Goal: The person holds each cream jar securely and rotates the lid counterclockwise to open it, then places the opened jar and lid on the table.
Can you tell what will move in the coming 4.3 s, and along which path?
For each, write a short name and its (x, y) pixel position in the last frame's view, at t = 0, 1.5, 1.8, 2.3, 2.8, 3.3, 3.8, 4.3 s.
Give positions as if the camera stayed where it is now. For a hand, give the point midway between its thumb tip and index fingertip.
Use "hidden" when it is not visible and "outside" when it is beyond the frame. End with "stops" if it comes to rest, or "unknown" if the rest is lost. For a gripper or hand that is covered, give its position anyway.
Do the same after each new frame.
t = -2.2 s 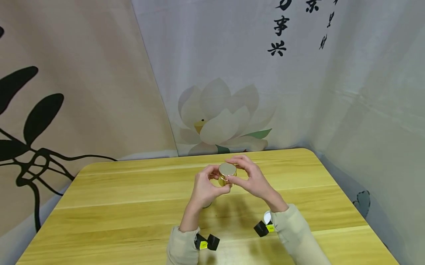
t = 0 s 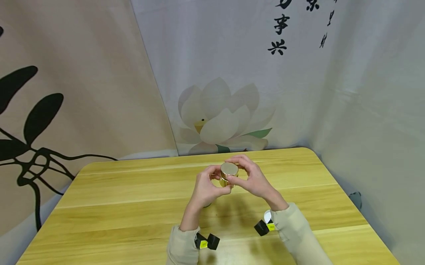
gold jar lid with white lining: (229, 170) (252, 173) (254, 174) (254, 176) (251, 182) (249, 188) (248, 195) (248, 200)
right hand: (223, 170) (247, 172) (249, 173) (249, 177) (244, 182) (242, 188) (241, 194) (241, 199)

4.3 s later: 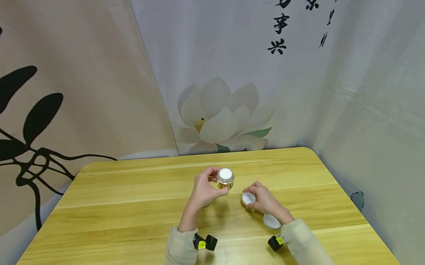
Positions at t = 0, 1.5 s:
small gold cream jar: (225, 179) (227, 190)
left hand: (222, 181) (225, 193)

